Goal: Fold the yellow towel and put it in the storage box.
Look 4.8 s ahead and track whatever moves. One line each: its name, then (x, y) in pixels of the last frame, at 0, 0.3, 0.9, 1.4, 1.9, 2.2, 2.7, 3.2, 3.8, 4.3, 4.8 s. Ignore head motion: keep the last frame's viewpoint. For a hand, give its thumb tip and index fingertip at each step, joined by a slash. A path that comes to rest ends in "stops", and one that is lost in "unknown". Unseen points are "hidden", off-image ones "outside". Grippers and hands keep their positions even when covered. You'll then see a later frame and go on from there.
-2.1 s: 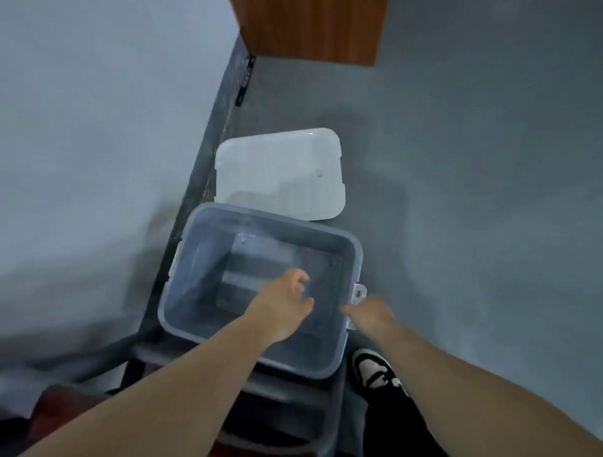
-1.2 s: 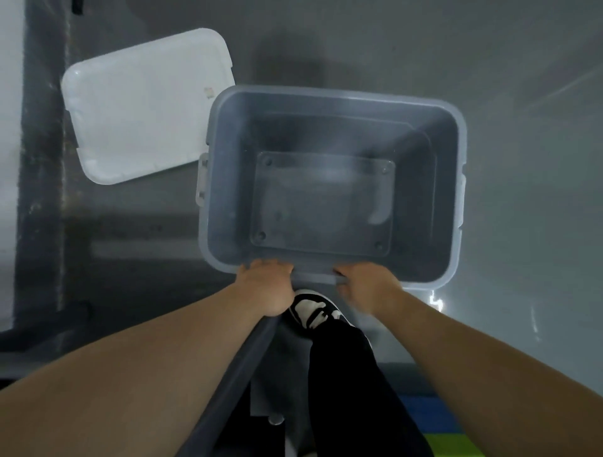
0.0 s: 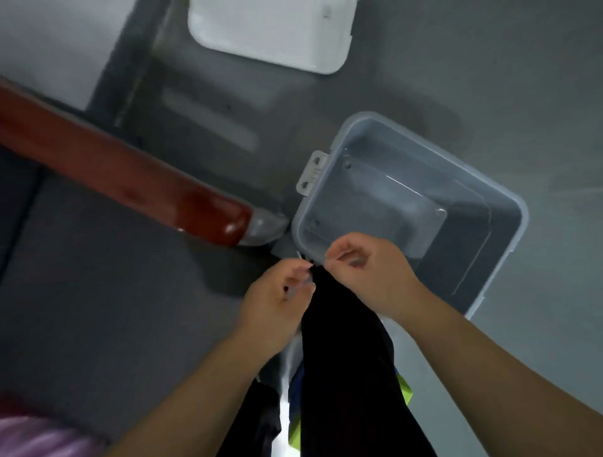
yellow towel: hidden outside outside outside outside (72, 329) (59, 329) (46, 402) (70, 409) (33, 442) outside
left hand: (312, 284)/(315, 266) (59, 413)/(12, 408) outside outside outside (15, 356)/outside (76, 381)/(58, 367) (38, 437)/(40, 442) outside outside outside
right hand: (327, 266)/(327, 262) (92, 390)/(60, 387) outside outside outside (32, 320)/(3, 293) (121, 323)/(123, 324) (58, 401)/(24, 395) (68, 414)/(69, 407) (55, 440)/(57, 437) outside

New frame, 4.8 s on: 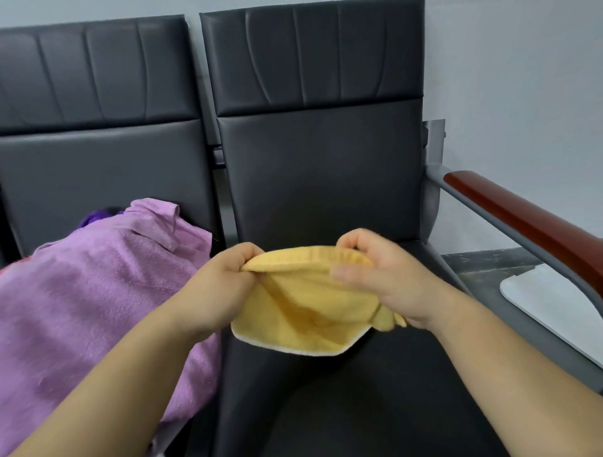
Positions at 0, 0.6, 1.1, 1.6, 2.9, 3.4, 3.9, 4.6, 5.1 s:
yellow towel: (306, 297) (305, 282) (303, 286) (303, 283) (316, 223) (295, 233) (311, 237) (323, 419) (325, 417)
left hand: (252, 270)/(269, 277) (263, 262)/(267, 251) (254, 258)/(273, 246) (271, 264)/(290, 247) (227, 188)/(220, 167) (232, 199)/(234, 183) (243, 266)/(245, 250) (247, 393)/(254, 393) (226, 335)/(218, 350)
right hand: (325, 274)/(331, 263) (329, 323)/(319, 290) (336, 301)/(346, 301) (331, 323)/(326, 297) (376, 163)/(357, 154) (377, 181)/(371, 183) (371, 267)/(372, 256) (385, 380)/(394, 371) (343, 313)/(345, 308)

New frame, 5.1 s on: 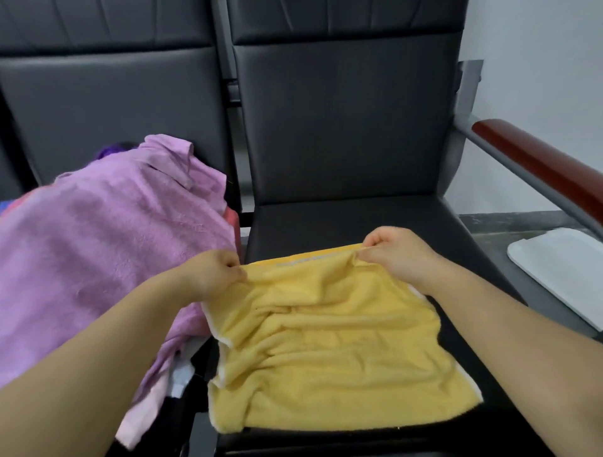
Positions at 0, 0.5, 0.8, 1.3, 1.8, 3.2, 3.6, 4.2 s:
yellow towel: (334, 341) (341, 362) (342, 355) (341, 355) (341, 357) (336, 171) (335, 165) (335, 281)
left hand: (243, 269)/(235, 281) (273, 283)/(262, 296) (270, 275)/(264, 284) (269, 275)/(262, 282) (272, 278)/(263, 279) (206, 116)/(215, 133) (210, 122)/(219, 147) (247, 240)/(244, 265)
right hand: (357, 254)/(359, 250) (370, 285)/(388, 288) (378, 277)/(369, 264) (383, 267)/(382, 271) (385, 276)/(380, 272) (446, 95)/(439, 101) (468, 123)/(459, 128) (424, 254)/(426, 253)

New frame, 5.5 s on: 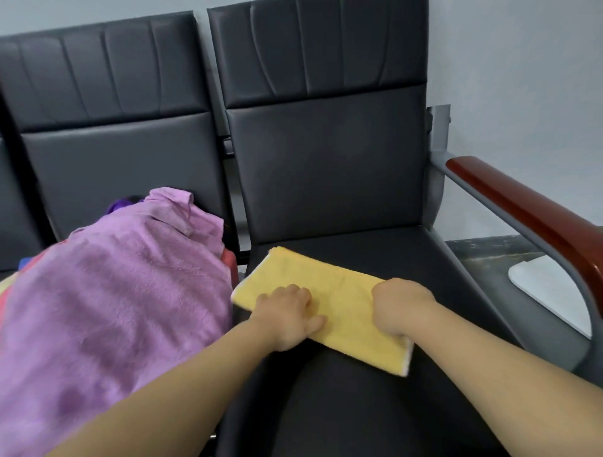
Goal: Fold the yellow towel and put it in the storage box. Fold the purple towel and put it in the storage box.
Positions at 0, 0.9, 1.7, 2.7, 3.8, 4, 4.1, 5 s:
yellow towel: (334, 306) (328, 286) (333, 359) outside hidden hidden hidden hidden
light purple towel: (118, 302) (118, 302) (118, 302) (118, 302) (118, 302) (118, 302) (118, 302) (127, 316)
left hand: (322, 318)/(306, 307) (304, 316)/(299, 322) (277, 306)/(275, 318) outside (400, 303)/(401, 267) (269, 287)/(273, 256) (200, 281)/(202, 255) (44, 270)/(51, 274)
right hand: (390, 310)/(386, 318) (369, 326)/(377, 329) (349, 311)/(367, 325) outside (466, 302)/(463, 277) (316, 276)/(310, 255) (254, 272)/(250, 257) (141, 225)/(141, 225)

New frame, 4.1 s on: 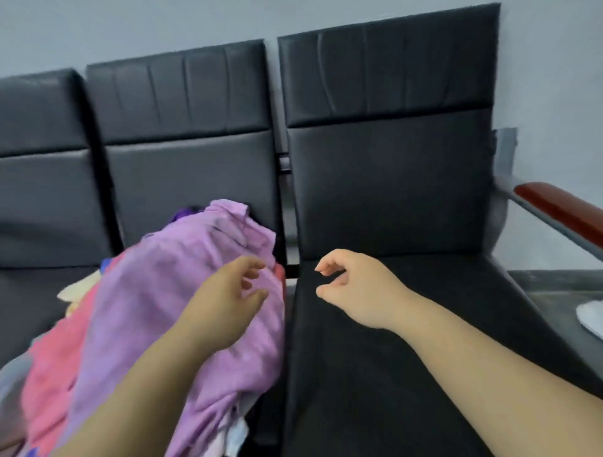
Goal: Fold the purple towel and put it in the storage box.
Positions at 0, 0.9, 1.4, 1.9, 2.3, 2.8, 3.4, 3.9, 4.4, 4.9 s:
light purple towel: (165, 311) (181, 320) (196, 327) (335, 330) (365, 363) (373, 350) (383, 323) (376, 331) (371, 337) (370, 339)
left hand: (265, 292)/(268, 267) (124, 270)/(128, 274) (175, 240)/(181, 250) (326, 251)/(338, 255) (347, 399)/(339, 376) (331, 364)/(326, 363) (357, 359)/(352, 348) (309, 328)/(334, 305) (321, 320)/(318, 333) (345, 316)/(341, 336)
right hand: (319, 288)/(315, 273) (207, 233)/(209, 234) (223, 217)/(215, 218) (354, 212)/(347, 202) (387, 416)/(381, 386) (364, 373)/(370, 363) (370, 352)/(364, 359) (409, 297)/(412, 308) (383, 305)/(398, 317) (402, 330)/(392, 340)

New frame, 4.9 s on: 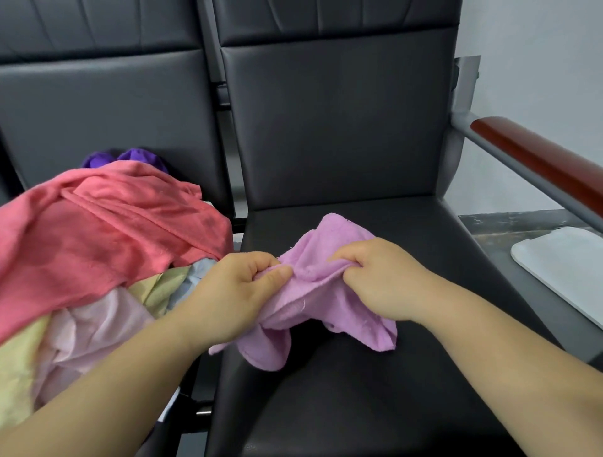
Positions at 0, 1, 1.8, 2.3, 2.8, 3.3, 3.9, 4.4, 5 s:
light purple towel: (316, 287) (313, 291) (308, 267) (304, 271) (314, 274) (319, 273) (334, 207) (322, 192) (318, 273)
left hand: (288, 265)/(283, 286) (239, 254)/(261, 257) (260, 269)/(281, 253) (265, 264)/(278, 250) (259, 252)/(276, 227) (264, 243)/(271, 221) (276, 180)/(277, 127) (198, 118)/(202, 115) (250, 313)/(254, 285)
right hand: (351, 276)/(339, 288) (319, 301)/(348, 294) (330, 298)/(314, 269) (334, 306)/(329, 290) (358, 299)/(353, 292) (364, 280)/(369, 284) (395, 188)/(383, 163) (392, 134)/(389, 120) (372, 309)/(377, 288)

